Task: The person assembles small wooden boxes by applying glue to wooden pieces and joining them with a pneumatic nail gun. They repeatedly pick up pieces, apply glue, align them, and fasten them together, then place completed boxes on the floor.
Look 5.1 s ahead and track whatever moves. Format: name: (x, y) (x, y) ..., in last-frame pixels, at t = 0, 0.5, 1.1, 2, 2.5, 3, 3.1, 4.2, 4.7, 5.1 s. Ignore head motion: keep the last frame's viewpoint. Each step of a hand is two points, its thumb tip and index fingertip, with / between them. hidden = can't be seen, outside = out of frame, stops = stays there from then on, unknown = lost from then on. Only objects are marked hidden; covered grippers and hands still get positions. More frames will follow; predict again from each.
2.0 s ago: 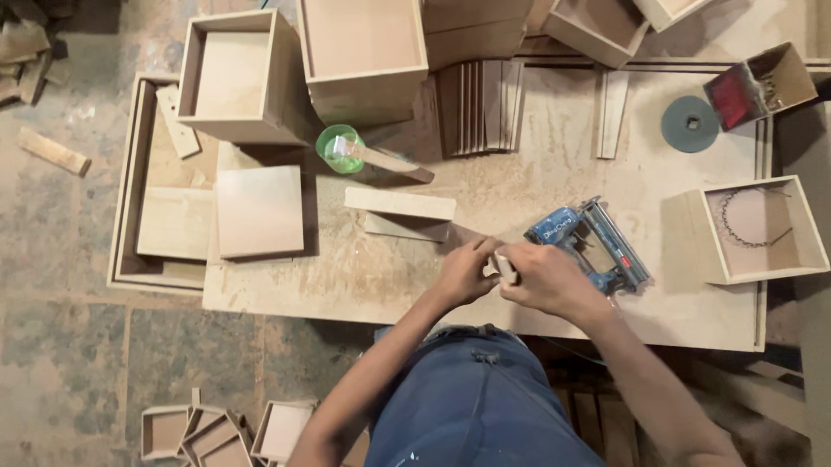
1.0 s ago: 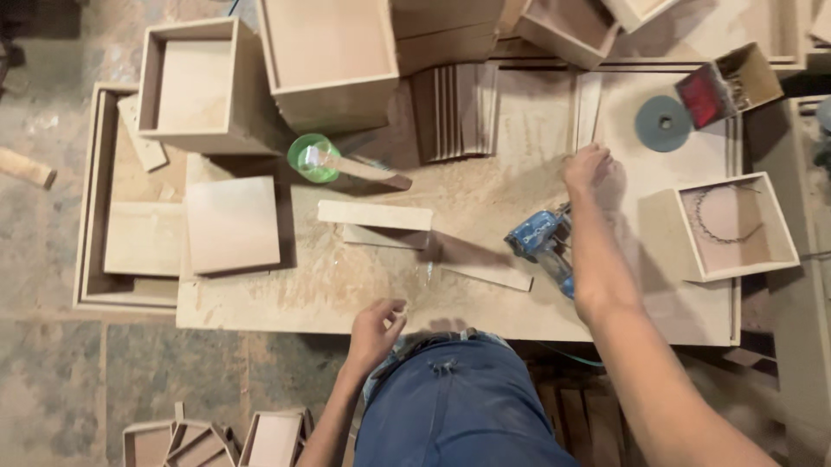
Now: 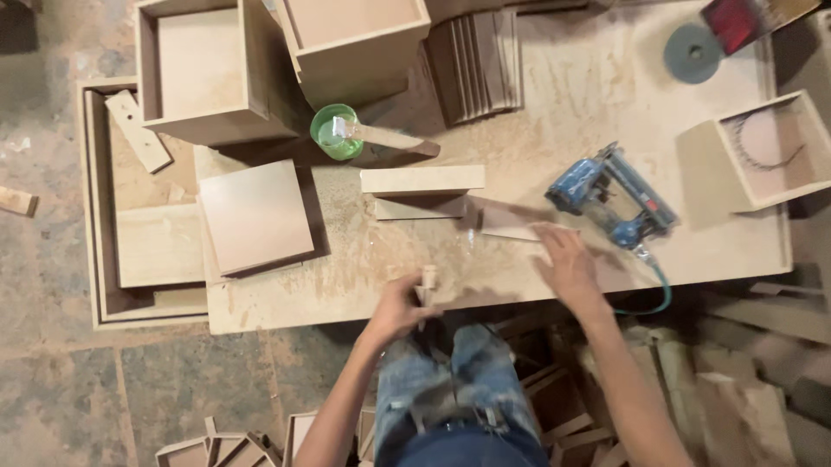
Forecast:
grooved wooden side strip: (514, 227) (549, 238) (533, 204) (545, 220) (564, 204) (565, 199) (564, 196) (545, 192) (531, 199) (530, 204)
grooved wooden side strip: (427, 288) (340, 263) (334, 241) (344, 207) (348, 216) (344, 216) (344, 217) (346, 217) (349, 215) (355, 217)
left hand: (436, 315)/(436, 289) (365, 278)/(346, 251) (359, 255)/(341, 224) (370, 232)/(363, 199) (368, 236)/(365, 207) (369, 237)/(362, 205) (369, 237)/(363, 207) (369, 239)/(365, 207) (377, 239)/(371, 201) (380, 238)/(375, 201)
right hand: (529, 263)/(530, 230) (582, 273)/(585, 249) (529, 203)/(554, 175) (523, 239)/(535, 200) (514, 236)/(530, 192) (511, 229)/(530, 193) (507, 226)/(518, 196) (492, 221)/(504, 189) (486, 220)/(490, 187) (486, 222)/(488, 188)

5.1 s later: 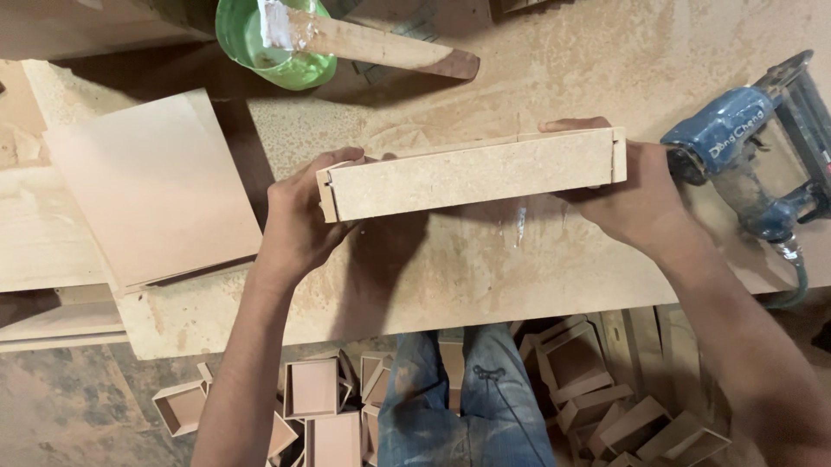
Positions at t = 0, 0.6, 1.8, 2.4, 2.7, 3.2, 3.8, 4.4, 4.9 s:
partly assembled wooden box: (471, 174) (480, 166) (472, 157) (464, 173) (461, 279) (424, 296) (434, 385) (449, 366) (462, 330)
grooved wooden side strip: (619, 156) (642, 135) (644, 146) (594, 175) hidden hidden hidden hidden hidden
grooved wooden side strip: (326, 195) (356, 182) (360, 195) (342, 169) hidden hidden hidden hidden hidden
left hand: (372, 214)/(360, 155) (378, 208)/(367, 159) (331, 150)/(400, 123) (372, 199)/(369, 192) (422, 216)/(417, 214) (410, 262)/(406, 246) (470, 321)/(459, 311) (457, 312)/(452, 311) (436, 317)/(432, 313)
right hand: (544, 186)/(552, 128) (566, 189)/(555, 119) (602, 61)/(537, 49) (596, 182)/(588, 152) (521, 283)/(533, 224) (480, 249)/(484, 215) (509, 298)/(510, 287) (518, 288)/(500, 289) (562, 216)/(563, 190)

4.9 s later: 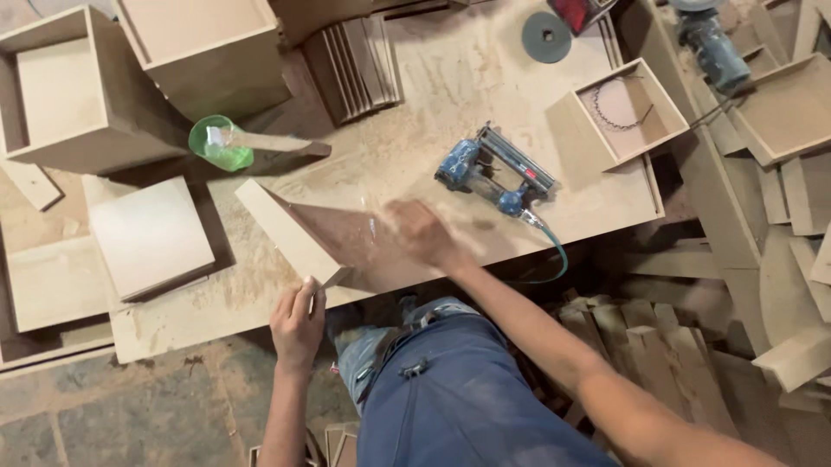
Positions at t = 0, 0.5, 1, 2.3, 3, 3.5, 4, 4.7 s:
blue pneumatic nail gun: (496, 173) (494, 169) (416, 234) (384, 235) (387, 230) (394, 227) (420, 208) (447, 205)
partly assembled wooden box: (290, 236) (292, 232) (297, 224) (296, 221) (296, 221) (297, 221) (297, 222) (286, 211)
left hand: (320, 286)/(313, 279) (307, 291)/(315, 276) (308, 287)/(317, 262) (321, 276)/(324, 257) (322, 276)/(324, 256) (321, 278)/(323, 259) (316, 280)/(319, 261) (322, 224)/(272, 219)
right hand: (395, 224)/(387, 207) (469, 187)/(488, 145) (445, 268)/(442, 253) (420, 264)/(422, 247) (423, 258)/(424, 243) (427, 258)/(430, 243) (440, 243)/(442, 223) (437, 236)/(438, 196)

